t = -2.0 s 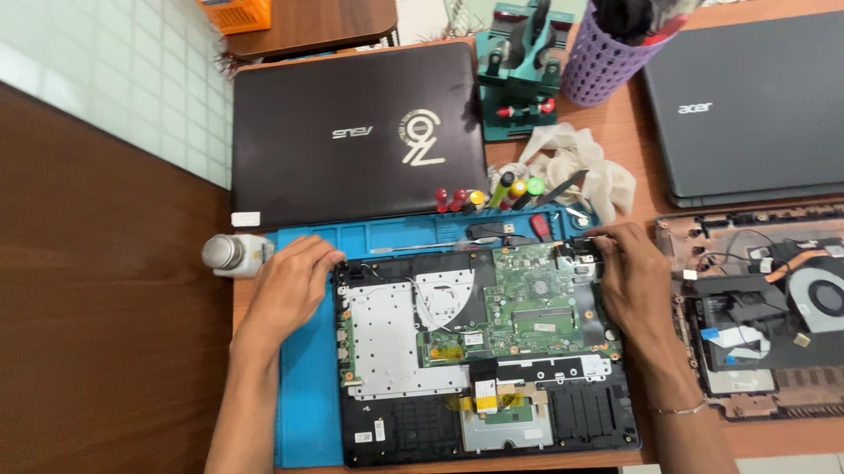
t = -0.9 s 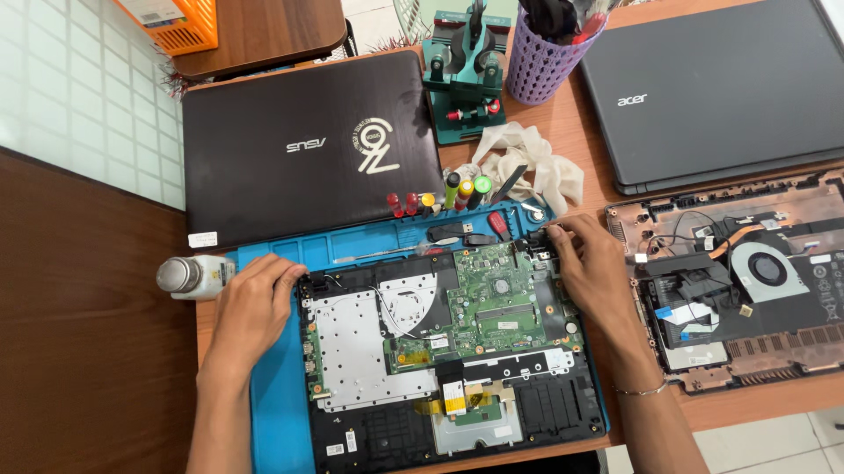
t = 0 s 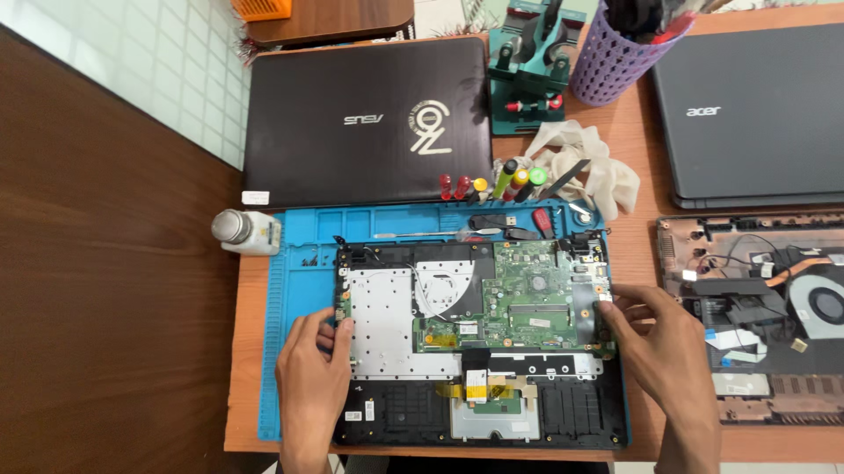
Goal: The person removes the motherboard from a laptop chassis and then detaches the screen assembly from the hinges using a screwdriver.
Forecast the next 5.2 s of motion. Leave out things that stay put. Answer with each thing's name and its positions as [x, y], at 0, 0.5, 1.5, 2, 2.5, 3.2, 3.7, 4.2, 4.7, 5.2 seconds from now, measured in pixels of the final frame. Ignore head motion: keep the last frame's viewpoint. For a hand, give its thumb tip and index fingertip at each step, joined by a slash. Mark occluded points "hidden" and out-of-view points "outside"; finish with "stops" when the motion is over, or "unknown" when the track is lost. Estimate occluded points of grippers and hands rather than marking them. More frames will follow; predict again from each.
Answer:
laptop chassis with green motherboard: [477, 342] [478, 347] [477, 353] [477, 360] [505, 367] [602, 365] [755, 349] [785, 320] [790, 322] [783, 322]
left hand: [348, 323]/[333, 316] [337, 324]/[330, 317] [327, 333]/[324, 324] [326, 331]/[323, 322] [355, 326]/[351, 320] [448, 306]/[437, 299] [602, 285]/[591, 273] [673, 272]/[656, 256] [689, 282]/[665, 255] [706, 290]/[684, 256]
right hand: [603, 306]/[613, 290] [600, 310]/[615, 292] [608, 318]/[617, 300] [619, 323]/[623, 306] [654, 332]/[659, 299] [803, 378]/[821, 329] outside outside outside outside

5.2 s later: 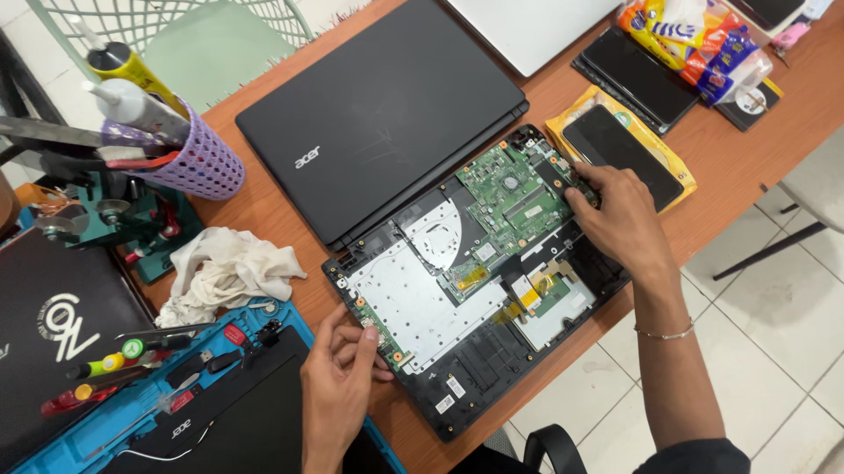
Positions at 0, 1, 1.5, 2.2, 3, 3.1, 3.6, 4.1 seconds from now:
Acer laptop screen assembly: [251, 424] [251, 424] [251, 424] outside outside outside outside outside
left hand: [374, 329]/[359, 300] outside outside outside outside outside outside outside
right hand: [569, 193]/[576, 165] [324, 405]/[318, 360] [240, 376]/[231, 322] [259, 338]/[267, 334] [258, 324]/[267, 325] [264, 321]/[273, 321] [251, 311]/[259, 311] [252, 323]/[254, 317]

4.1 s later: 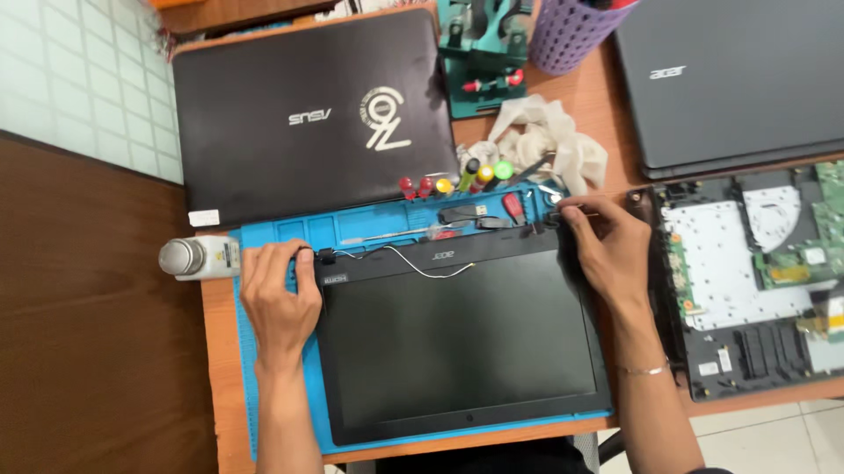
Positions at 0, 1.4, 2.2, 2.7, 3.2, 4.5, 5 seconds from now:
Acer laptop screen assembly: [459, 332] [451, 386] [479, 368] [504, 374] [488, 386] [464, 374] [463, 352]
left hand: [304, 250]/[304, 248] [257, 315]/[254, 312] [270, 426]/[271, 411] [353, 408]/[376, 367] [381, 401]/[404, 397] outside/[297, 409] [314, 375]/[328, 373]
right hand: [569, 210]/[566, 204] [597, 265]/[575, 244] [590, 349]/[542, 323] [615, 321]/[570, 302] [586, 308]/[548, 304] [640, 302]/[581, 296] [595, 258]/[570, 257]

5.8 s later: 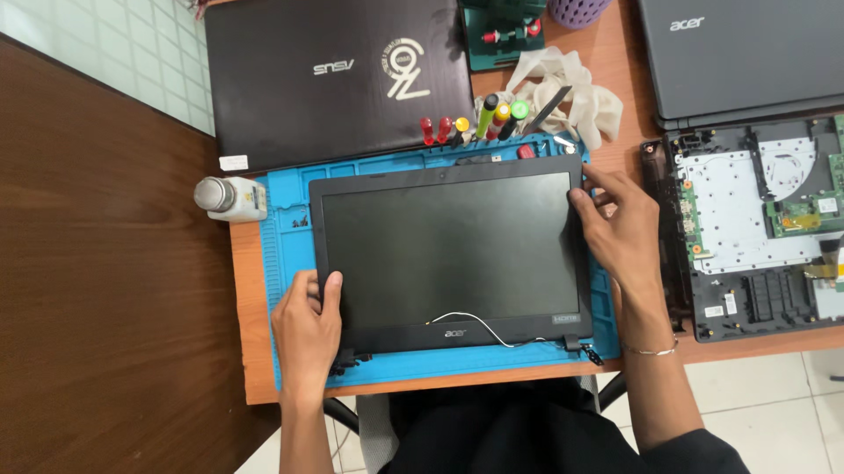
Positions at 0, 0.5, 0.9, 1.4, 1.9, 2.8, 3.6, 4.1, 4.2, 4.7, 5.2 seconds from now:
left hand: [336, 275]/[323, 280] [342, 282]/[320, 283] [467, 331]/[463, 300] [453, 350]/[454, 346] [460, 359]/[455, 347] [460, 354]/[462, 311] [464, 353]/[464, 299] [464, 353]/[466, 300] [463, 352]/[470, 298] [462, 351]/[469, 298] [358, 288]/[332, 261]
right hand: [572, 194]/[582, 164] [575, 220]/[587, 181] [522, 331]/[512, 298] [564, 324]/[543, 307] [522, 360]/[518, 318] [514, 357]/[512, 316] [526, 347]/[509, 299] [523, 352]/[507, 294] [522, 352]/[507, 289] [517, 353]/[501, 284] [557, 272]/[574, 232]

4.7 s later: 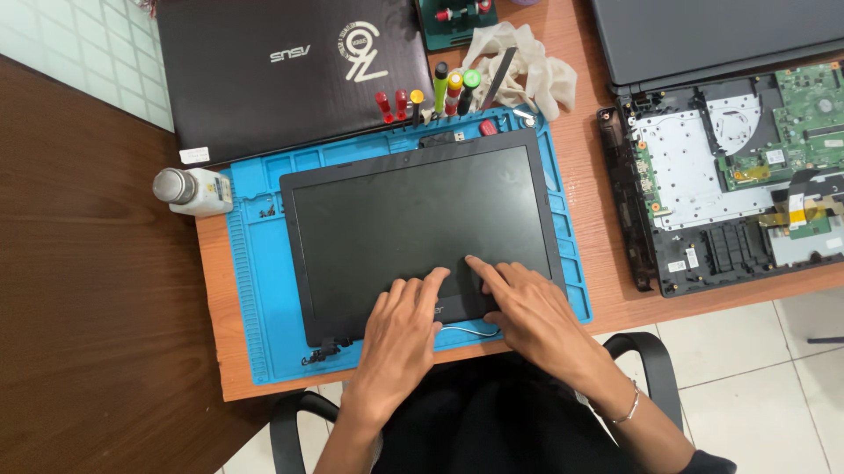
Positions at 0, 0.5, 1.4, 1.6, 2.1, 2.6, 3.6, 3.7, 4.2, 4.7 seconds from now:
Acer laptop screen assembly: [421, 234] [421, 234] [433, 255] [433, 252] [432, 253] [434, 269] [436, 288] [437, 287] [437, 258] [437, 256]
left hand: [438, 321]/[441, 269] [330, 266]/[303, 241] [316, 273]/[294, 272] [317, 271]/[295, 267] [315, 267]/[297, 268] [311, 275]/[294, 283] [308, 292]/[299, 307] [310, 292]/[302, 304] [311, 258]/[303, 271] [313, 257]/[301, 268]
right hand: [491, 319]/[470, 252] [524, 236]/[538, 196] [545, 232]/[559, 202] [545, 229]/[558, 200] [546, 225]/[558, 200] [551, 237]/[561, 216] [554, 245]/[563, 232] [558, 247]/[566, 232] [554, 216]/[564, 198] [551, 214]/[563, 197]

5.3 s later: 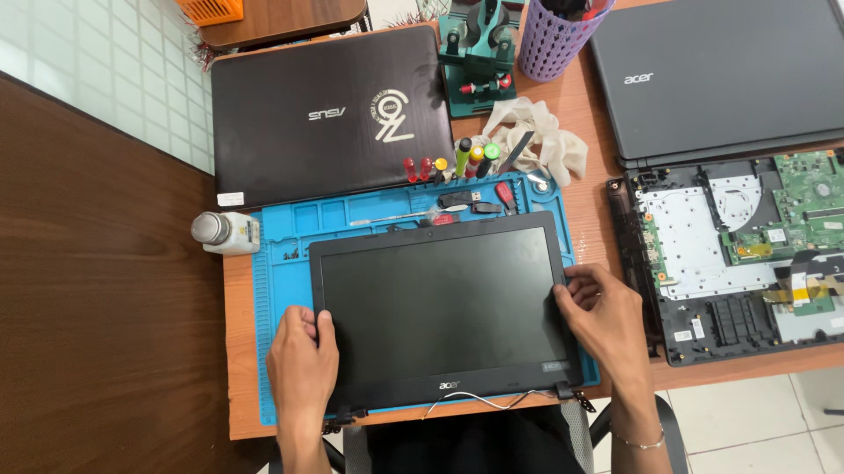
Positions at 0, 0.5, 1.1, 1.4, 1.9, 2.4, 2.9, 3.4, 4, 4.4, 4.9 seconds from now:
Acer laptop screen assembly: [443, 313] [443, 308] [432, 296] stops
thin black plastic pry sheet: hidden hidden hidden outside outside outside outside outside [449, 221] [431, 301] [423, 337]
left hand: [324, 312]/[313, 326] [321, 308]/[312, 319] [378, 301]/[373, 288] [417, 283]/[418, 270] [454, 22]/[454, 10] outside outside outside [357, 125]/[360, 99] [444, 281]/[440, 269] [431, 322]/[423, 321]
right hand: [558, 288]/[569, 274] [555, 284]/[572, 272] [554, 282]/[563, 254] [566, 270]/[575, 239] [608, 50]/[614, 24] outside outside outside [553, 206]/[547, 200] [491, 306]/[489, 299] [511, 393]/[502, 346]

